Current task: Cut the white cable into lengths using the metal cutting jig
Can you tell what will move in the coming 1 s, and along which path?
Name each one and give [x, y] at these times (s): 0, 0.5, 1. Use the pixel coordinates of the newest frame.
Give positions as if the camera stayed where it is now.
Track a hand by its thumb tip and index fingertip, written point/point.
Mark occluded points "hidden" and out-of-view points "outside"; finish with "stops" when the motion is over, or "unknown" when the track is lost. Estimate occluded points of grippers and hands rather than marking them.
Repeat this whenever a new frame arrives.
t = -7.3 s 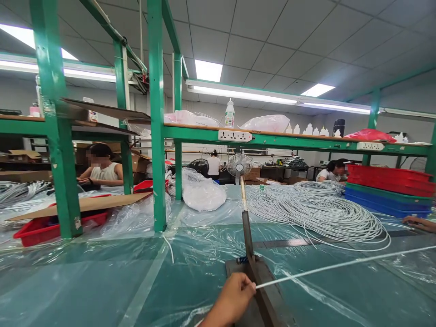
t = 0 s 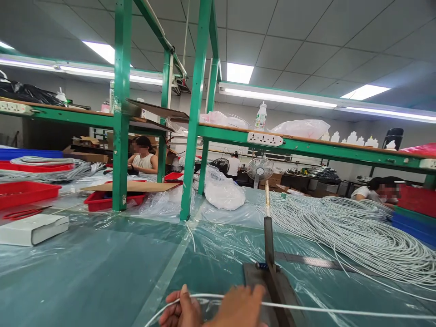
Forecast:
white cable: [266, 304] [238, 307] [288, 305]
left hand: [259, 326]/[263, 295] [281, 299]/[273, 308] [279, 304]/[263, 298]
right hand: [186, 279]/[166, 300] [250, 239]/[244, 245] [267, 190]/[263, 196]

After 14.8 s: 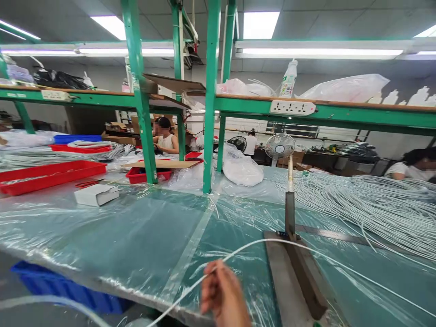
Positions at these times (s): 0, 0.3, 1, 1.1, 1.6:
white cable: [228, 257] [187, 263] [306, 261] [305, 263] [300, 263]
right hand: [220, 258]/[204, 271] [174, 257]/[154, 281] [217, 240]/[214, 257] [242, 227]/[244, 242] [287, 163]/[284, 169]

